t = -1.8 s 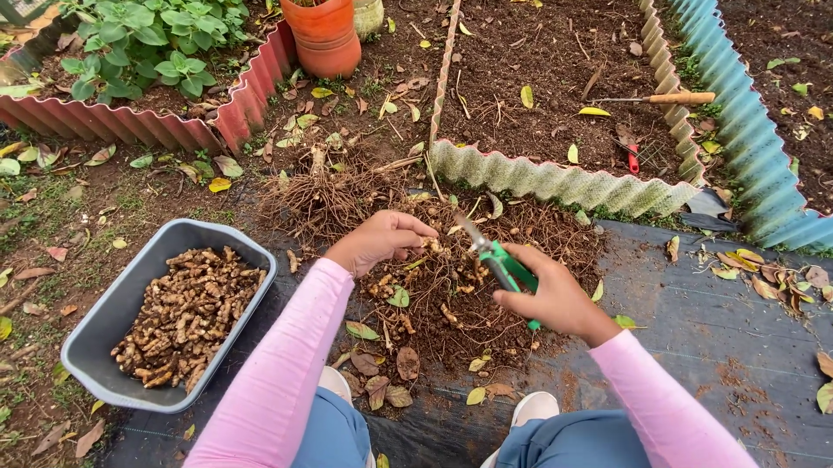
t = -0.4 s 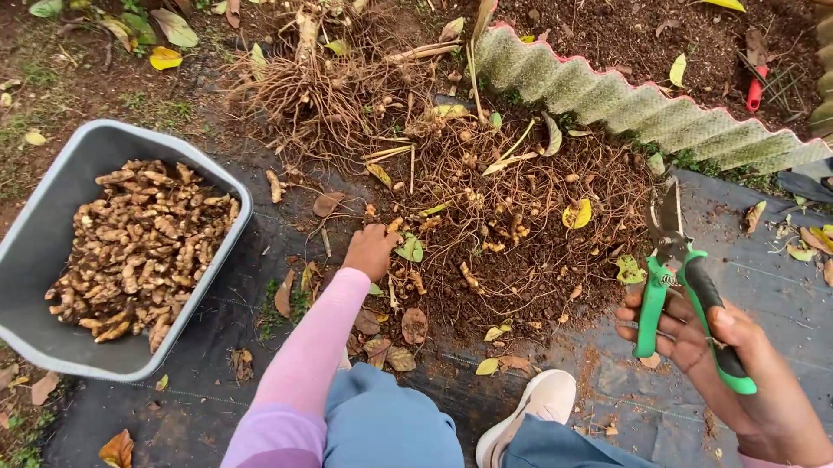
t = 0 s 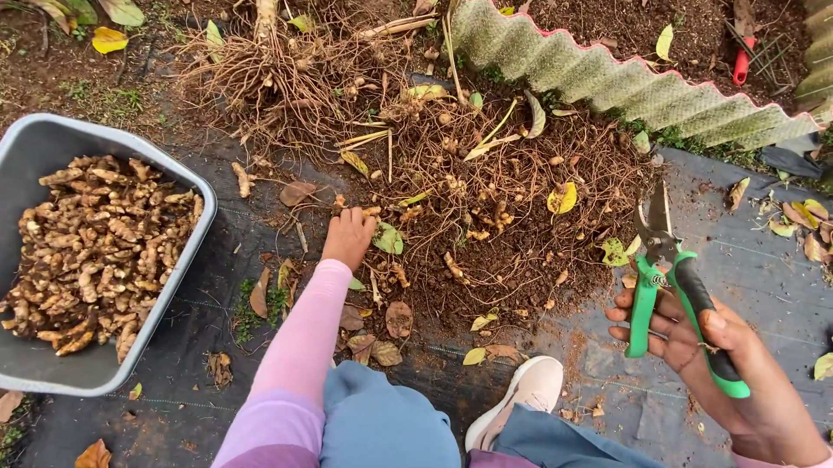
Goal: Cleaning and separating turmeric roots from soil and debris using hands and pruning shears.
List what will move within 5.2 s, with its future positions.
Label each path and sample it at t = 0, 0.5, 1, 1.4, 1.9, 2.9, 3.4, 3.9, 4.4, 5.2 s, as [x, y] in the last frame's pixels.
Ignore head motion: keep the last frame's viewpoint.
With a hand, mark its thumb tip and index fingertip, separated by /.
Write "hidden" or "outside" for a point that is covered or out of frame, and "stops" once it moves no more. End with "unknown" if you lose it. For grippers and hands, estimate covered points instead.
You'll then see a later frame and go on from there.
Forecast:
green-handled pruning shears: [666, 276] [679, 285] [544, 396] [528, 430] [528, 373] [570, 334] [657, 339] [687, 333] [698, 344] [607, 339]
knobby turmeric root clump: [357, 212] [354, 204] [395, 200] [427, 212] [447, 210] [436, 216] [531, 272] [600, 296] [612, 296] [501, 237]
small turmeric piece: hidden hidden hidden hidden hidden hidden [479, 259] [526, 300] hidden hidden
left hand: [353, 236]/[360, 227] [321, 185]/[345, 174] [373, 178]/[385, 189] [413, 224]/[407, 215] [434, 228]/[418, 224] [387, 210]/[389, 212] [464, 261]/[483, 243] [527, 324]/[553, 244] [210, 220]/[122, 162] [493, 273]/[489, 269]
right hand: [700, 309]/[645, 276] [701, 324]/[646, 267] outside/[605, 342] outside/[600, 387] [525, 461]/[549, 339] [563, 415]/[616, 299] [700, 407]/[604, 307] [733, 369]/[649, 310] [757, 373]/[682, 351] [586, 414]/[668, 296]

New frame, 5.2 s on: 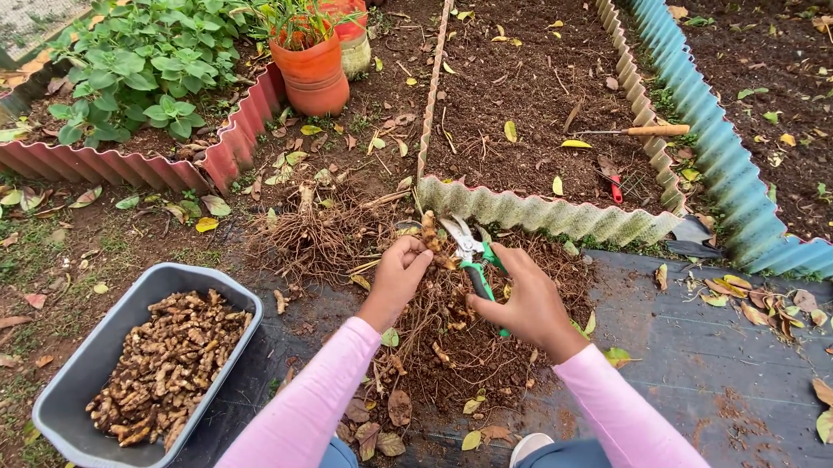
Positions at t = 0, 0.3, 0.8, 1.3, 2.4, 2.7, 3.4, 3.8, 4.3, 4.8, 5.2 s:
green-handled pruning shears: [475, 263] [466, 270] [468, 275] [469, 278] [469, 288] [459, 283] [461, 278] [459, 283] [457, 285] [460, 286] [468, 279]
knobby turmeric root clump: [432, 241] [425, 242] [425, 244] [419, 245] [398, 232] [395, 236] [399, 236] [401, 236] stops
left hand: [429, 253]/[428, 255] [422, 260]/[416, 257] [417, 263]/[412, 263] [415, 265]/[411, 264] [397, 242]/[399, 235] [404, 244]/[399, 237] [413, 244]/[403, 237] [411, 243]/[404, 237] [414, 245]/[410, 240] stops
right hand: [474, 300]/[497, 243] [478, 311]/[489, 249] [488, 316]/[490, 252] [486, 319]/[486, 255] [483, 328]/[486, 266] [471, 326]/[482, 266] [465, 322]/[485, 262] [465, 327]/[482, 262] [470, 322]/[481, 261] [472, 324]/[479, 266] [467, 313]/[471, 278]

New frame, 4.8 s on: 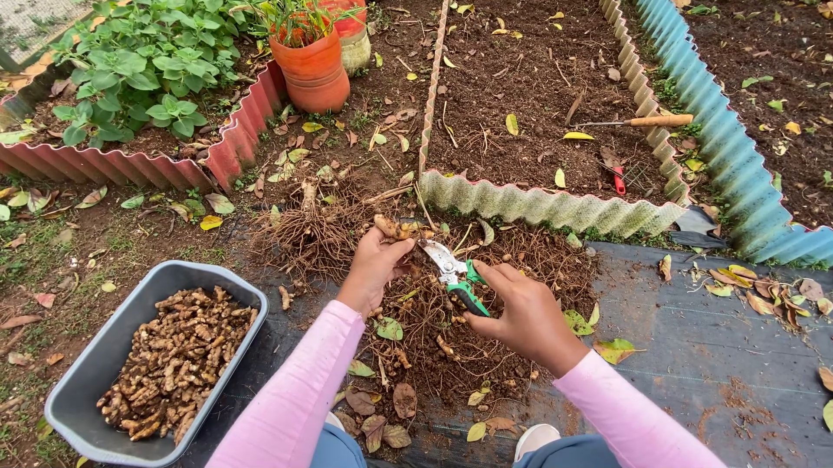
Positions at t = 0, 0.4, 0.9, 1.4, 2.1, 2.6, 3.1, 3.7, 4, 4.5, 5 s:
left hand: [411, 241]/[408, 233] [411, 241]/[407, 239] [396, 232]/[395, 222] [390, 226]/[390, 225] [401, 230]/[400, 226] [417, 236]/[414, 230] [408, 231]/[408, 230] [416, 236]/[416, 231] [418, 238]/[417, 232] stops
right hand: [470, 319]/[477, 261] [465, 308]/[470, 273] [480, 318]/[494, 256] [482, 314]/[496, 255] [465, 325]/[485, 265] [465, 320]/[486, 265] [480, 319]/[496, 256] [469, 320]/[487, 263] stops

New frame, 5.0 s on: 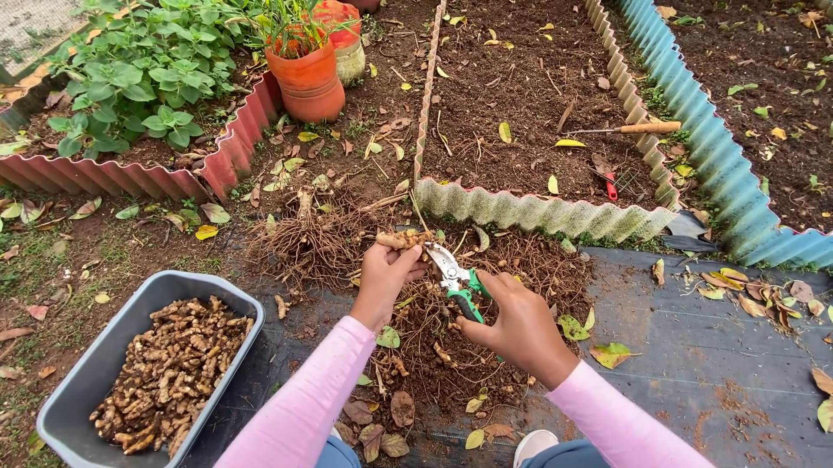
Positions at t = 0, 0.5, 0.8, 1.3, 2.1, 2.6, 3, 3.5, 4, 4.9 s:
green-handled pruning shears: [458, 286] [461, 287] [482, 271] [459, 285] [462, 281] [457, 286] [455, 285] [453, 288] [454, 311] [450, 287]
knobby turmeric root clump: [406, 241] [404, 244] [400, 238] [399, 237] [400, 238] [396, 240] [398, 238] [395, 236] [388, 248] [404, 245]
left hand: [416, 248]/[417, 243] [418, 252]/[417, 249] [404, 239]/[400, 237] [400, 238]/[398, 237] [404, 242]/[401, 239] [390, 238]/[388, 238] [392, 237]/[390, 237] [388, 224]/[384, 226] [373, 229]/[377, 219] [397, 239]/[417, 237]
right hand: [463, 324]/[482, 270] [467, 319]/[481, 273] [481, 308]/[498, 259] [462, 325]/[483, 268] [465, 315]/[480, 267] [460, 326]/[479, 268] [458, 325]/[477, 265] [459, 324]/[472, 270] [457, 338]/[453, 313] [446, 316]/[448, 280]

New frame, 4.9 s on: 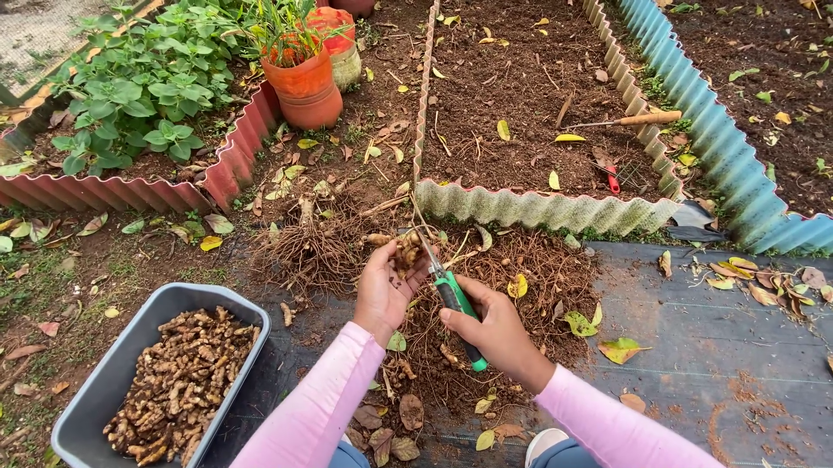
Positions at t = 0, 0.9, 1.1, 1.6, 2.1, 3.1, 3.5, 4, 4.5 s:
knobby turmeric root clump: [400, 247] [402, 246] [400, 247] [393, 245] [401, 245] [383, 241] [387, 240] [396, 236] [399, 237]
left hand: [392, 241]/[412, 239] [394, 241]/[400, 244] [391, 240]/[398, 244] [380, 237]/[396, 238] [392, 239]/[402, 240] [372, 234]/[369, 242] [381, 237]/[381, 241] [399, 242]/[392, 242] [400, 242]/[395, 239]
right hand: [443, 316]/[445, 280] [448, 307]/[441, 285] [447, 308]/[441, 287] [454, 307]/[450, 281] [453, 308]/[443, 283] [452, 338]/[471, 278] [442, 338]/[461, 278] [442, 333]/[458, 288] [442, 334]/[459, 285]

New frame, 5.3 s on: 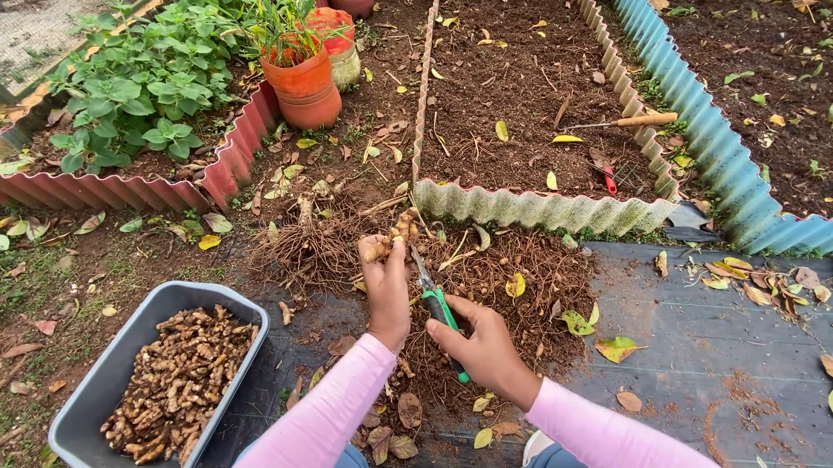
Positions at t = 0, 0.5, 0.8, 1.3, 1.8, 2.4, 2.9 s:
green-handled pruning shears: [435, 299] [447, 293] [453, 279] [461, 287] [457, 291] [453, 295] [480, 264]
knobby turmeric root clump: [393, 238] [391, 239] [393, 240] [388, 250] [383, 252] [386, 256] [376, 253]
left hand: [396, 243]/[392, 246] [385, 239]/[389, 240] [391, 242]/[399, 241] [377, 240]/[383, 238] [383, 245]/[384, 236] [387, 252]/[385, 243] [370, 245]/[377, 245]
right hand: [430, 328]/[438, 300] [440, 331]/[460, 281] [453, 323]/[478, 268] [479, 321]/[480, 259] [479, 331]/[470, 263] [480, 328]/[464, 271] [481, 305]/[499, 249]

